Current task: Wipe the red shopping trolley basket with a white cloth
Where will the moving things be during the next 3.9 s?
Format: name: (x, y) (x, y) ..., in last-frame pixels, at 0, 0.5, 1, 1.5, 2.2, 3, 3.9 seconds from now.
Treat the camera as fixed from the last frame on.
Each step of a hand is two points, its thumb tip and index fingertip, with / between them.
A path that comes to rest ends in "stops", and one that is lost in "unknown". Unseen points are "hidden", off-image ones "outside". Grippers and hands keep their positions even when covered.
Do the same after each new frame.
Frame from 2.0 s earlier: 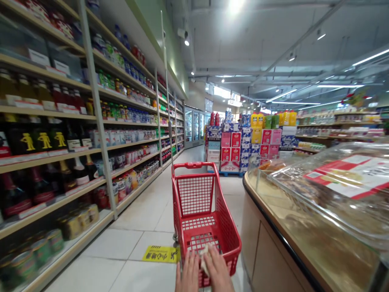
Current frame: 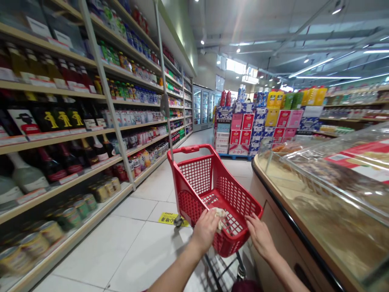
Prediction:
red shopping trolley: (213, 199) (207, 198) (205, 203) (204, 204) (205, 202) (206, 204) (208, 204)
white cloth: (220, 217) (201, 203) (189, 202) (173, 193) (172, 189) (168, 187) (188, 200)
left hand: (221, 225)/(225, 219) (203, 210)/(208, 204) (188, 204)/(193, 199) (172, 196)/(177, 190) (167, 194)/(176, 188) (169, 195)/(176, 188) (183, 203)/(190, 195)
right hand: (246, 222)/(242, 218) (241, 224)/(237, 217) (243, 231)/(246, 244) (235, 219)/(235, 225) (238, 219)/(237, 223) (239, 222)/(237, 221) (243, 220)/(239, 218)

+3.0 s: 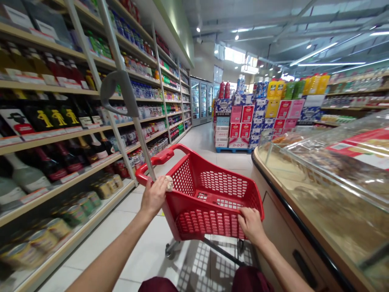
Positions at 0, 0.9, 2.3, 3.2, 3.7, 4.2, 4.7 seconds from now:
white cloth: (168, 183) (189, 195) (207, 201) (206, 205) (221, 207) (243, 209) (233, 209)
left hand: (170, 191)/(177, 184) (184, 198)/(191, 190) (201, 204)/(208, 197) (197, 205)/(197, 193) (198, 200)/(196, 200) (202, 201)/(200, 201) (202, 201)/(199, 202)
right hand: (240, 215)/(238, 214) (244, 213)/(240, 212) (245, 214)/(238, 211) (209, 209)/(204, 196) (229, 211)/(220, 200) (253, 219)/(244, 206) (250, 221)/(238, 207)

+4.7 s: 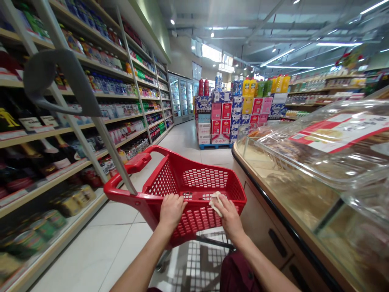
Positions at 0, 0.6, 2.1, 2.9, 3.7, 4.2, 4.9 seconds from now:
red shopping trolley: (187, 199) (187, 199) (189, 195) (189, 195) (191, 192) stops
white cloth: (216, 203) (236, 197) (221, 214) (212, 236) (235, 213) (212, 216) (238, 200)
left hand: (185, 200)/(182, 202) (185, 206)/(189, 197) (216, 225)/(213, 213) (214, 263)/(221, 255) (174, 204)/(179, 189) (217, 217)/(213, 211) (171, 201)/(174, 186)
right hand: (231, 212)/(220, 201) (236, 207)/(227, 194) (230, 215)/(226, 205) (219, 251)/(206, 233) (233, 212)/(230, 206) (211, 226)/(211, 207) (237, 205)/(232, 197)

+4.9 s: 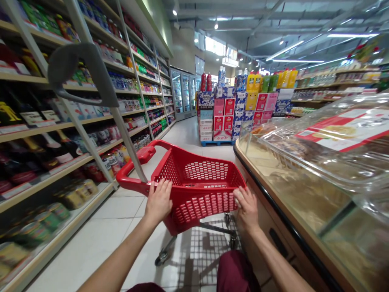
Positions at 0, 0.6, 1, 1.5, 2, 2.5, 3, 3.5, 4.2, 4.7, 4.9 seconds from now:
white cloth: (238, 200) (221, 213) (211, 208) (199, 217) (179, 198) (169, 199) (162, 218) (181, 207) (213, 211) (225, 200) (231, 211)
left hand: (169, 200)/(172, 184) (169, 204)/(172, 185) (163, 204)/(167, 186) (157, 206)/(160, 187) (154, 210)/(160, 190) (125, 202)/(129, 182) (122, 207)/(133, 184) (123, 208)/(130, 186) (163, 203)/(169, 186) (174, 207)/(177, 190) (172, 207)/(176, 191)
right hand: (237, 205)/(232, 196) (220, 214)/(213, 210) (209, 216)/(203, 214) (196, 223)/(192, 220) (179, 219)/(173, 217) (166, 219)/(163, 220) (152, 231)/(153, 233) (176, 223)/(173, 223) (209, 215)/(203, 214) (226, 214)/(218, 209) (228, 216)/(222, 215)

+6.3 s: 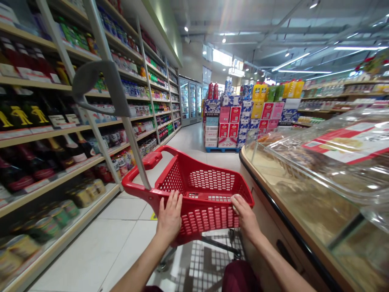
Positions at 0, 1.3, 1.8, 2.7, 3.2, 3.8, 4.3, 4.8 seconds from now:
white cloth: (235, 201) (241, 204) (231, 200) (208, 199) (205, 201) (177, 191) (178, 197) (189, 199)
left hand: (177, 213)/(182, 196) (178, 216)/(183, 197) (181, 217)/(186, 197) (182, 217)/(186, 199) (156, 204)/(155, 189) (154, 195)/(153, 188) (153, 204)/(160, 194) (151, 209)/(157, 196)
right hand: (241, 209)/(235, 200) (239, 207)/(234, 198) (229, 204)/(223, 195) (209, 206)/(205, 196) (207, 205)/(203, 195) (178, 201)/(173, 190) (183, 200)/(176, 192) (192, 202)/(184, 195)

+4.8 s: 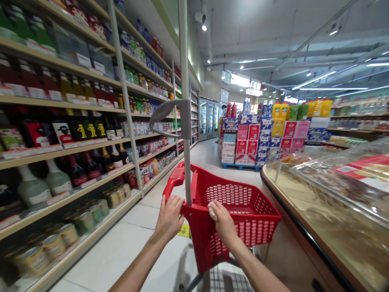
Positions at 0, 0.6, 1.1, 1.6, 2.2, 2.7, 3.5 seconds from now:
red shopping trolley: (222, 213) (224, 225) (224, 240) (222, 238) (224, 245) (220, 238) (204, 237)
white cloth: (212, 210) (184, 199) (186, 224) (187, 236) (205, 271) (224, 230) (241, 232)
left hand: (180, 213)/(186, 202) (178, 228)/(186, 210) (174, 234)/(184, 214) (167, 240)/(173, 213) (170, 239)/(175, 215) (179, 242)/(173, 243) (199, 234)/(194, 216)
right hand: (214, 214)/(207, 206) (185, 207)/(176, 203) (188, 230)/(180, 224) (190, 265)/(183, 259) (210, 265)/(198, 256) (229, 233)/(220, 223) (243, 236)/(233, 223)

